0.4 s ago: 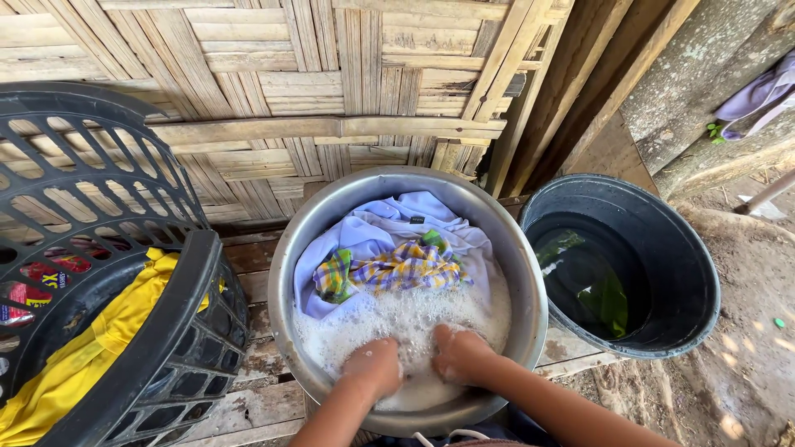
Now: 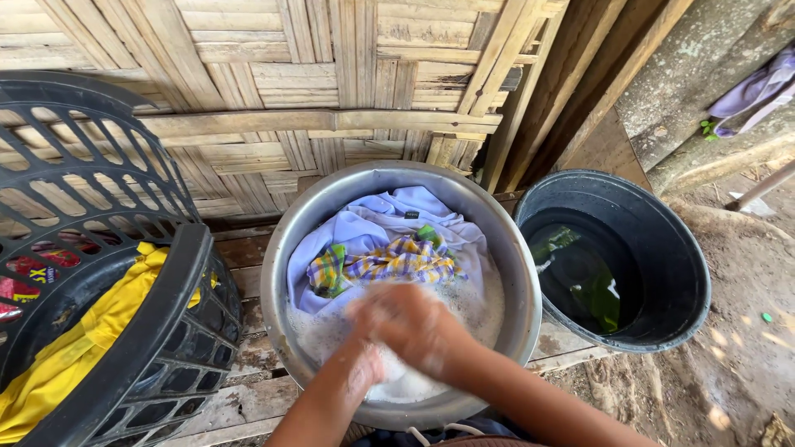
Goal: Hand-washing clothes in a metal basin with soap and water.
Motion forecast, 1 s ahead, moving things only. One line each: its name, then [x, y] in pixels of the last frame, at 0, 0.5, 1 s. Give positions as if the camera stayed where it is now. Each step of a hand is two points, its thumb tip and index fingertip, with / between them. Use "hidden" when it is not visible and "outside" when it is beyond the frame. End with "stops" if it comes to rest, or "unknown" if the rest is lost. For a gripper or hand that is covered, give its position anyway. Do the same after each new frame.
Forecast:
small soapy white cloth: [393, 358] [409, 307] [418, 316]
left hand: [395, 305]/[406, 307] [421, 272]/[433, 275] [419, 303]/[406, 320]
right hand: [363, 319]/[371, 326] [387, 282]/[394, 260] [428, 318]/[436, 316]

